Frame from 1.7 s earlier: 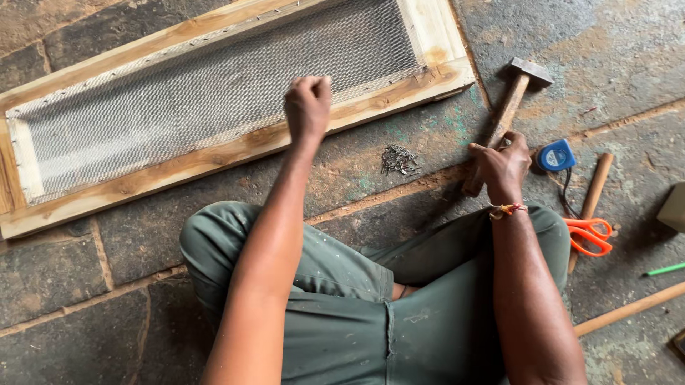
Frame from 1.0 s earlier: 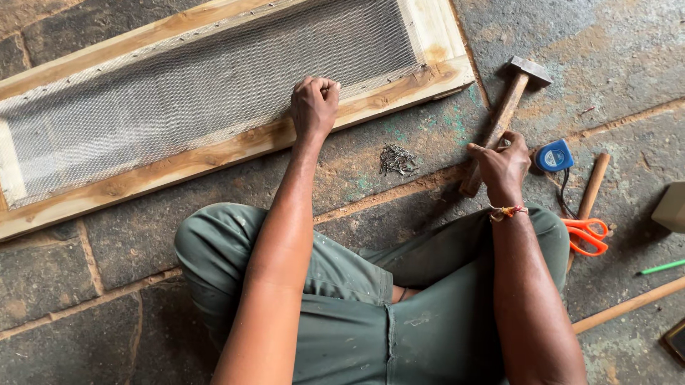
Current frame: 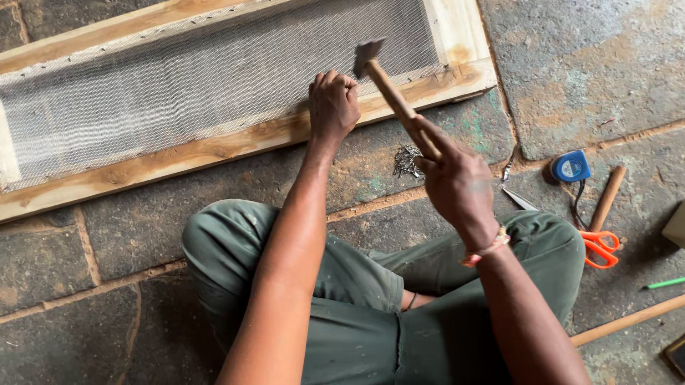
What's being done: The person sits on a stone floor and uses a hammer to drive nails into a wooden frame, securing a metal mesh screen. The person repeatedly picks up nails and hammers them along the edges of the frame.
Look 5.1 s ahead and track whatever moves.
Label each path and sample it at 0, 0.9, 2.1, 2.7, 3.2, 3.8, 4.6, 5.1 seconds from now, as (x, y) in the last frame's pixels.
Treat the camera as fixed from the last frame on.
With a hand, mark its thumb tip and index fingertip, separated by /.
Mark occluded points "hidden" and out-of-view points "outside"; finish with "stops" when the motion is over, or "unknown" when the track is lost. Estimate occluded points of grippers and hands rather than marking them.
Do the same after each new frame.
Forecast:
hammer with wooden handle: (396, 102) (386, 101) (369, 92) (387, 132) (462, 118) (510, 133) stops
small metal nail: hidden hidden hidden hidden hidden hidden (377, 90) (218, 112)
left hand: (354, 86)/(349, 89) (324, 92)/(317, 68) (321, 96)/(309, 69) (324, 99)/(312, 72) (354, 95)/(356, 82) (397, 122)/(399, 132) (367, 88)/(376, 84) (221, 103)/(219, 104)
right hand: (421, 158)/(424, 117) (413, 147)/(407, 109) (407, 149)/(384, 106) (411, 173)/(405, 141) (449, 166)/(471, 135) (496, 150)/(508, 134) (497, 161)/(514, 146) (497, 161)/(514, 146)

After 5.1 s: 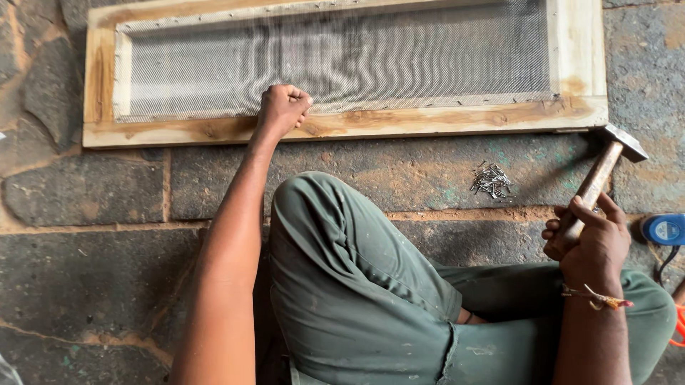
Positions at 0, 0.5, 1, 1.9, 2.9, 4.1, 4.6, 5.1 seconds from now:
hammer with wooden handle: (597, 180) (612, 150) (369, 103) (356, 93) (358, 109) stops
left hand: (310, 99)/(308, 100) (317, 105)/(314, 107) (316, 105)/(314, 110) (318, 105)/(316, 107) (265, 90)/(249, 74) (257, 90)/(237, 79) stops
right hand: (577, 201)/(596, 189) (560, 181)/(590, 159) (378, 136)/(377, 107) (365, 115)/(360, 97) (360, 154)/(365, 129) (363, 160)/(365, 139) stops

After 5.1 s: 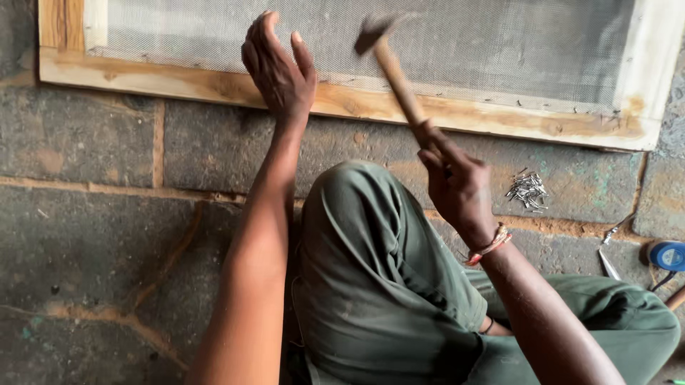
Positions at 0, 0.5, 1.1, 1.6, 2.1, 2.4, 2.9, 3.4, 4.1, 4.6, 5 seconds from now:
hammer with wooden handle: (402, 91) (405, 96) (425, 194) (456, 245) stops
wooden frame with mesh screen: (359, 36) (359, 36) (359, 36) (393, 46) (423, 54) (524, 50) (671, 74) stops
small metal nail: hidden hidden hidden hidden hidden hidden hidden (539, 208) (518, 205) (523, 208) (524, 206)
left hand: (292, 41)/(270, 21) (292, 41)/(271, 21) (224, 21)/(173, 10) unknown
right hand: (421, 156)/(425, 130) (427, 161)/(429, 133) (448, 237)/(449, 213) (551, 201)/(558, 193) (555, 199)/(554, 197) (545, 200)/(546, 202) (547, 196)/(545, 195) (545, 215)/(545, 209) (538, 216)/(528, 203) (539, 215)/(533, 203) (535, 212)/(535, 202)

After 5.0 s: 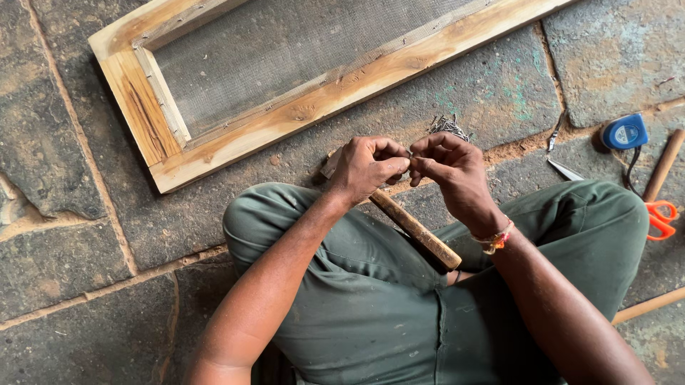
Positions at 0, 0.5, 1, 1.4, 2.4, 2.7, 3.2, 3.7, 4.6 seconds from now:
hammer with wooden handle: (396, 215) (396, 215) (396, 215) (396, 215) (373, 199) (372, 198) (423, 104) (400, 37) (391, 66)
small metal nail: (410, 157) (429, 138) (428, 146) (419, 156) (342, 61) stops
left hand: (404, 162)/(406, 160) (398, 152)/(394, 153) (403, 155)/(401, 150) (410, 163)/(410, 151) (341, 61)/(336, 69) (340, 62)/(335, 73) (339, 59)/(337, 69) (341, 61)/(335, 68) (337, 66)/(339, 67)
right hand: (417, 159)/(415, 149) (432, 146)/(428, 136) (432, 143)/(430, 142) (418, 158)/(417, 154) (367, 205)/(368, 197) (366, 204)/(365, 196) (423, 115)/(420, 92) (388, 30)/(376, 22) (394, 74)/(382, 55)

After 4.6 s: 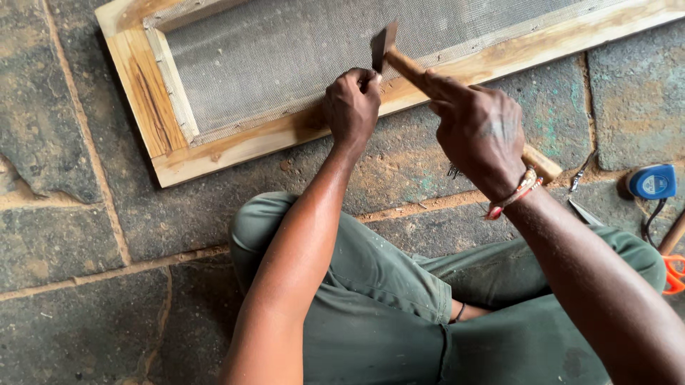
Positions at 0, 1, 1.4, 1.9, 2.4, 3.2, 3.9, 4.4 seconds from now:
hammer with wooden handle: (433, 88) (403, 79) (399, 70) (366, 55) (371, 75) (379, 108) (398, 137) (413, 227)
small metal nail: (379, 79) (364, 84) (364, 84) (364, 84) (364, 84) hidden hidden hidden
left hand: (369, 75)/(371, 76) (328, 57)/(313, 42) (329, 55)/(311, 41) (326, 57)/(307, 39) (335, 60)/(317, 42) (334, 55)/(315, 37) (336, 51)/(318, 30) (336, 39)/(311, 23)
right hand: (439, 100)/(429, 78) (433, 86)/(418, 72) (436, 93)/(421, 76) (423, 57)/(402, 45) (438, 68)/(418, 56) (446, 113)/(436, 93) (449, 131)/(439, 104) (448, 208)/(449, 200)

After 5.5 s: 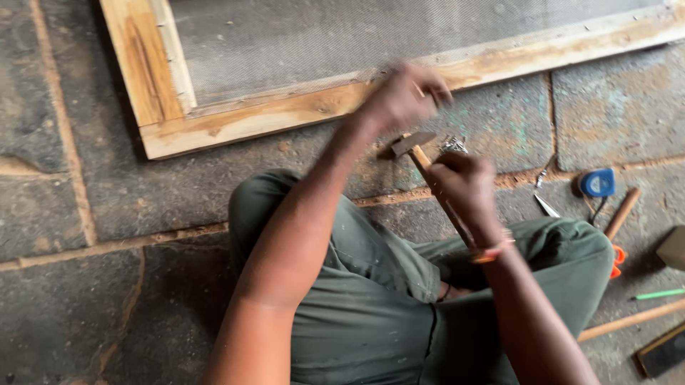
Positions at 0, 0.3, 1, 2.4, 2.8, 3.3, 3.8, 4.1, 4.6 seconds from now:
hammer with wooden handle: (441, 196) (441, 196) (493, 163) (500, 99) (425, 33) (412, 30) (428, 56) (409, 64) (385, 66)
small metal nail: hidden (468, 156) (320, 67) (325, 74) (327, 76) (325, 79) (327, 79) (324, 85) (321, 84)
left hand: (439, 105)/(450, 104) (448, 157)/(467, 157) (314, 64)/(314, 61) (319, 74)/(317, 78) (316, 73)/(310, 77) (316, 76)/(316, 82) (322, 77)/(319, 90) (318, 80)/(319, 85) (316, 84)/(321, 83)
right hand: (435, 169)/(428, 172) (470, 157)/(458, 166) (429, 176)/(438, 157) (433, 132)/(435, 113) (368, 36)/(367, 29) (352, 31)/(360, 33) (387, 60)/(374, 50) (382, 86)/(368, 70) (373, 95)/(359, 70)

